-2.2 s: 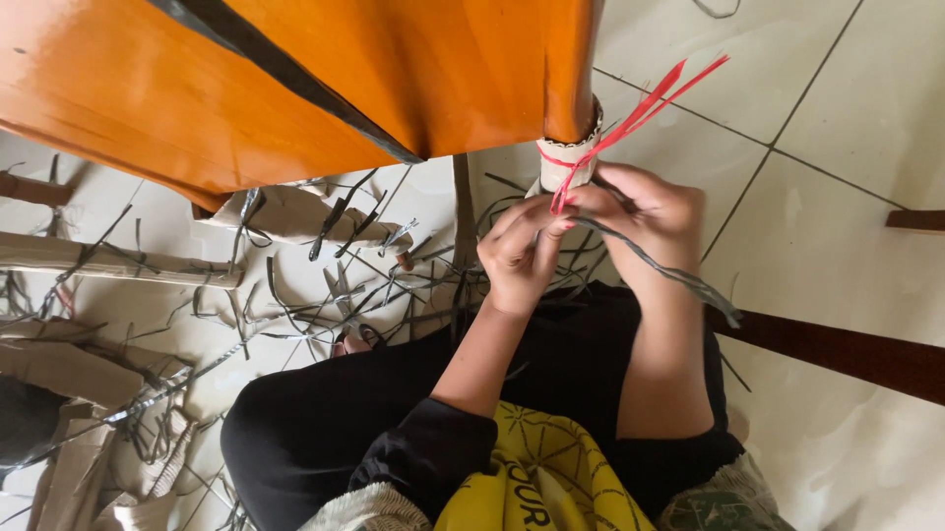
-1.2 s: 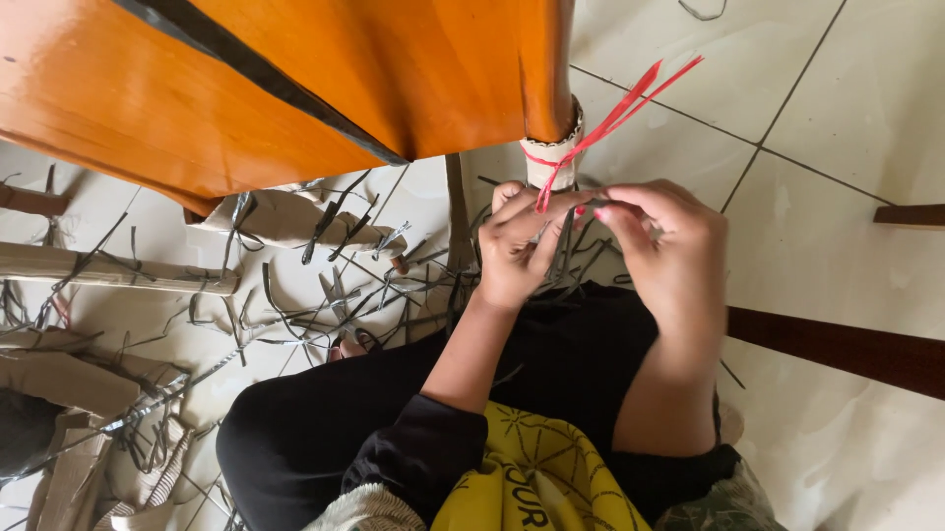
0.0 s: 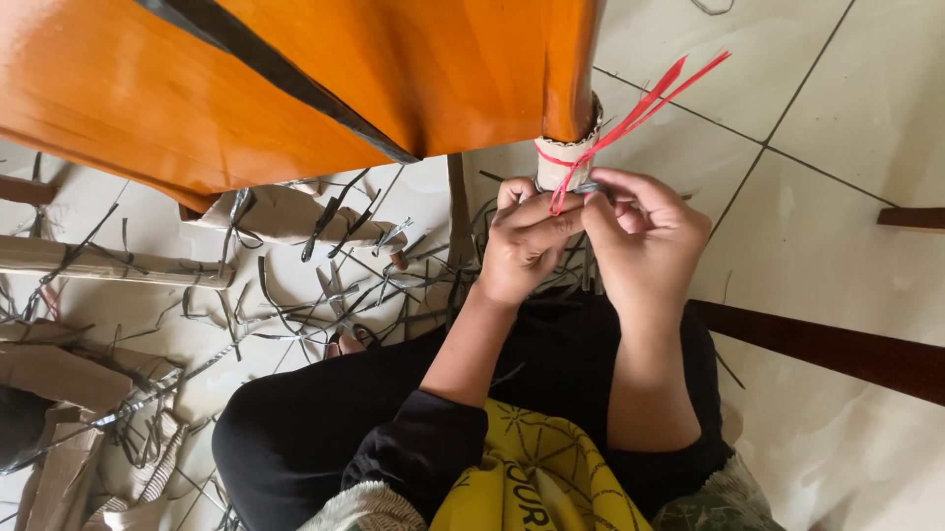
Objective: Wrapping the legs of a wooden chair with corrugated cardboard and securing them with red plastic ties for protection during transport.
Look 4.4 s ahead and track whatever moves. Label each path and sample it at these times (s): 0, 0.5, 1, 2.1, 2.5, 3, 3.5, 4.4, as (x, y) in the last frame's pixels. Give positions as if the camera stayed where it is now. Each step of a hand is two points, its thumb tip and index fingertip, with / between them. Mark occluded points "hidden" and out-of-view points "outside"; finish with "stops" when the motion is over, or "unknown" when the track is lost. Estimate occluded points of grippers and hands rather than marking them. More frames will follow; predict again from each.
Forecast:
dark grey plastic tie strip: (588, 189) (604, 196) (598, 172) (629, 213) (607, 253) (567, 271) (554, 214) (533, 221)
left hand: (581, 212)/(601, 218) (579, 219)/(593, 234) (534, 234)/(549, 260) (561, 234)/(568, 225) (569, 227)/(563, 214) (573, 230)/(566, 225) (573, 234)/(569, 244) (565, 210)/(555, 203)
right hand: (601, 204)/(598, 174) (678, 171)/(654, 189) (656, 112)/(647, 131) (687, 211)/(669, 233) (632, 303)/(633, 306) (553, 234)/(545, 245) (582, 222)/(569, 200) (584, 222)/(567, 216)

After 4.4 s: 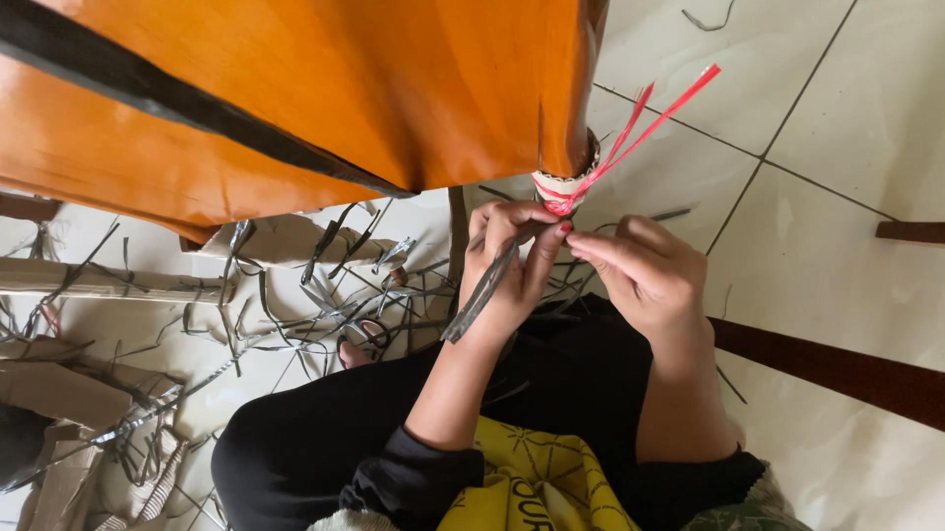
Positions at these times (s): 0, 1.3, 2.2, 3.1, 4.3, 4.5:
dark grey plastic tie strip: (529, 236) (544, 227) (561, 234) (526, 247) stops
left hand: (561, 225)/(551, 218) (558, 240)/(492, 201) (558, 248)/(484, 218) (483, 258)/(466, 261) (559, 353)/(548, 353) (554, 356)/(545, 352)
right hand: (580, 237)/(563, 232) (585, 231)/(574, 238) (598, 242)/(600, 250) (618, 195)/(651, 159) (528, 481)/(535, 461) (525, 452)/(530, 438)

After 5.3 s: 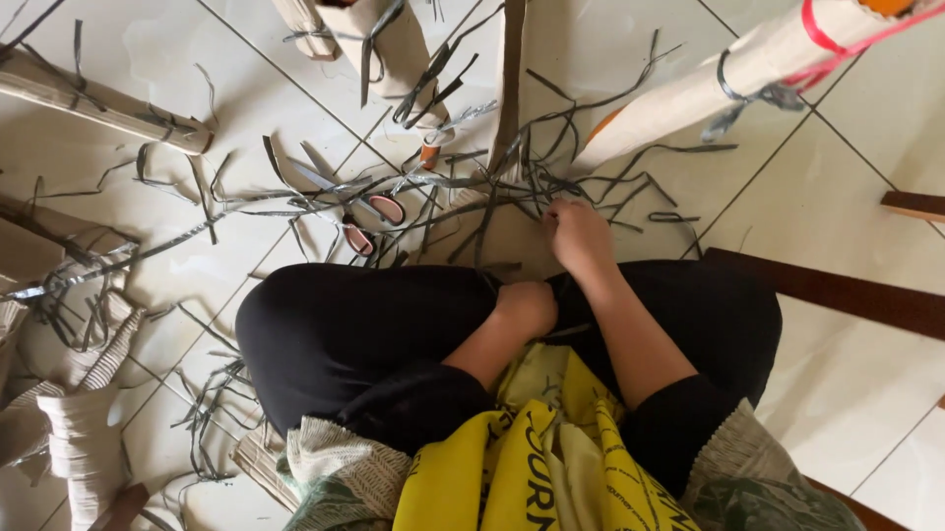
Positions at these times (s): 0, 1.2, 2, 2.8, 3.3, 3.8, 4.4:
dark grey plastic tie strip: (552, 204) (566, 207) (570, 213) (604, 206) (696, 171) (726, 117) (616, 93)
left hand: (539, 309)/(538, 305) (549, 287)/(538, 290) (577, 242)/(569, 230) (589, 248)/(591, 220) unknown
right hand: (547, 218)/(550, 218) (560, 208)/(563, 194) (582, 192)/(590, 181) (628, 218)/(619, 215) (698, 182)/(695, 176) (728, 121)/(726, 110) (676, 85)/(659, 89)

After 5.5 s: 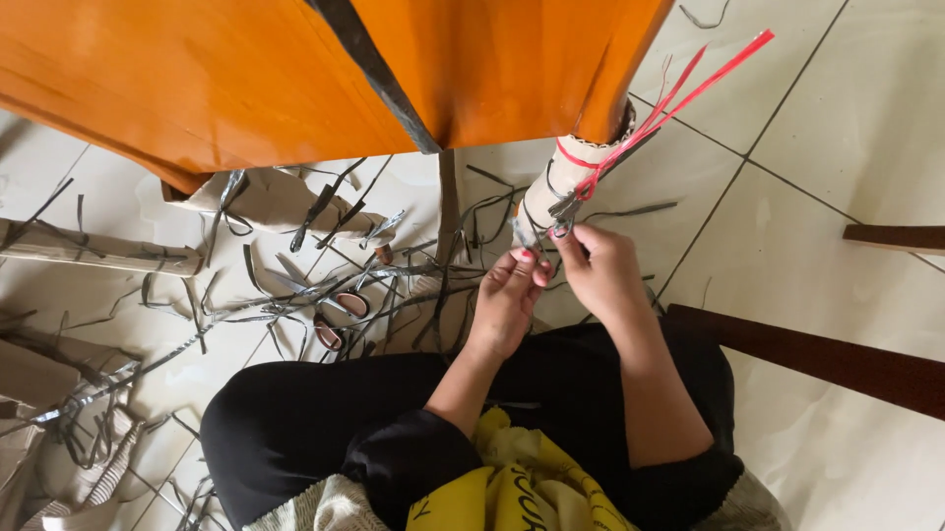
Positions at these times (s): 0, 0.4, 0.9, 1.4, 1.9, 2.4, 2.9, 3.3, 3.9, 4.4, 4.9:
dark grey plastic tie strip: (537, 245) (550, 245) (569, 260) (570, 247) (566, 257) (556, 247) (542, 254) (540, 255) (544, 251) (538, 239) (538, 236)
left hand: (525, 254)/(538, 249) (551, 285)/(552, 269) (548, 242)/(552, 241) (559, 242)/(559, 239) (559, 250)/(560, 246) (541, 255)/(559, 248) (548, 269)/(558, 277) (547, 271)/(558, 276) (502, 249)/(522, 267) (467, 217)/(474, 227) (468, 215)/(468, 223)
right hand: (560, 234)/(558, 245) (558, 244)/(563, 271) (573, 244)/(563, 268) (568, 261)/(583, 294) (574, 272)/(595, 279) (571, 248)/(563, 246) (544, 245)/(559, 227) (547, 254)/(563, 233) (587, 235)/(579, 237) (559, 260)/(552, 260) (589, 219)/(577, 221)

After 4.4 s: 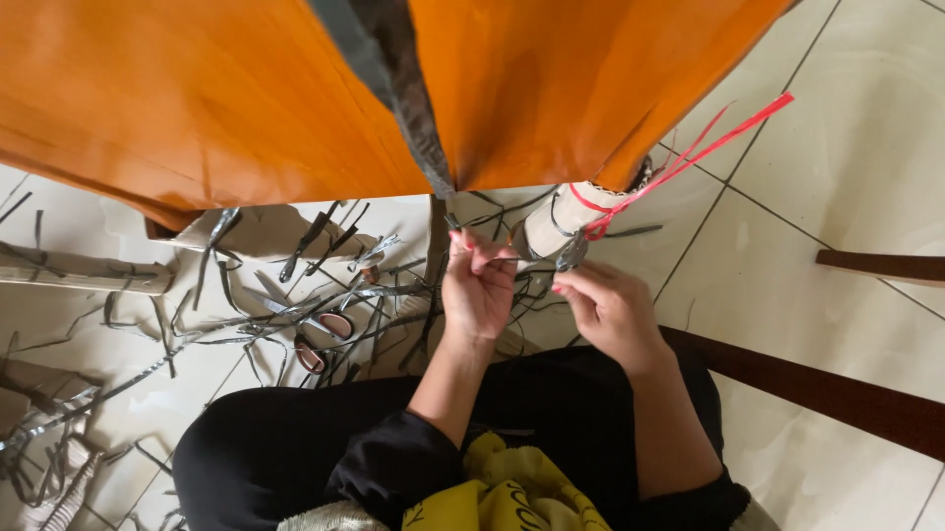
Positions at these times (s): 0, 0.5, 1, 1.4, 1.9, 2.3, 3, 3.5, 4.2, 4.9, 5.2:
dark grey plastic tie strip: (532, 260) (530, 256) (537, 253) (550, 259) (555, 260) (554, 263) (551, 258) (556, 252) stops
left hand: (458, 235)/(465, 247) (459, 233)/(459, 243) (543, 268)/(534, 258) (542, 259)/(542, 260) (543, 258)/(545, 262) (553, 262)/(554, 259) (549, 266)/(551, 256) (547, 265)/(554, 251) (557, 266)/(555, 263) (562, 260)/(565, 251) (552, 254)/(552, 249)
right hand: (553, 282)/(547, 282) (581, 238)/(570, 240) (583, 251)/(567, 244) (567, 259)/(581, 232) (573, 275)/(568, 264) (565, 279)/(564, 286) (553, 271)/(555, 260) (554, 267)/(561, 254) (568, 272)/(573, 255) (577, 263)/(585, 242) (570, 267)/(583, 243)

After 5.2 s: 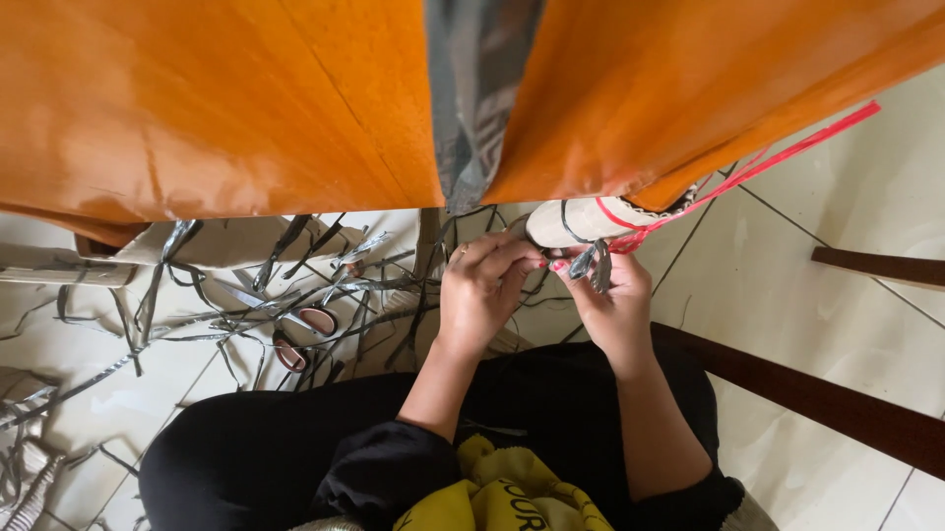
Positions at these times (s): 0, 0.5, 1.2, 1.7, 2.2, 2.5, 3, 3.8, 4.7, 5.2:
dark grey plastic tie strip: (546, 257) (549, 259) (535, 246) (506, 260) stops
long dark grey plastic strip: hidden hidden hidden hidden hidden hidden (436, 278) (516, 319) (524, 312) (517, 307)
left hand: (541, 258)/(542, 254) (539, 260)/(539, 257) (522, 244)/(515, 248) (475, 375)/(463, 338) (486, 416)/(489, 405) (470, 420)/(484, 408) (463, 423)/(477, 406) (471, 426)/(468, 406) (497, 314)/(511, 302) (510, 311)/(527, 297)
right hand: (558, 270)/(572, 245) (557, 275)/(571, 253) (612, 231)/(604, 221) (542, 329)/(558, 303) (503, 351)/(522, 340) (481, 332)/(498, 329) (463, 313)/(456, 283) (520, 318)/(513, 321) (579, 320)/(561, 302) (517, 317)/(519, 310)

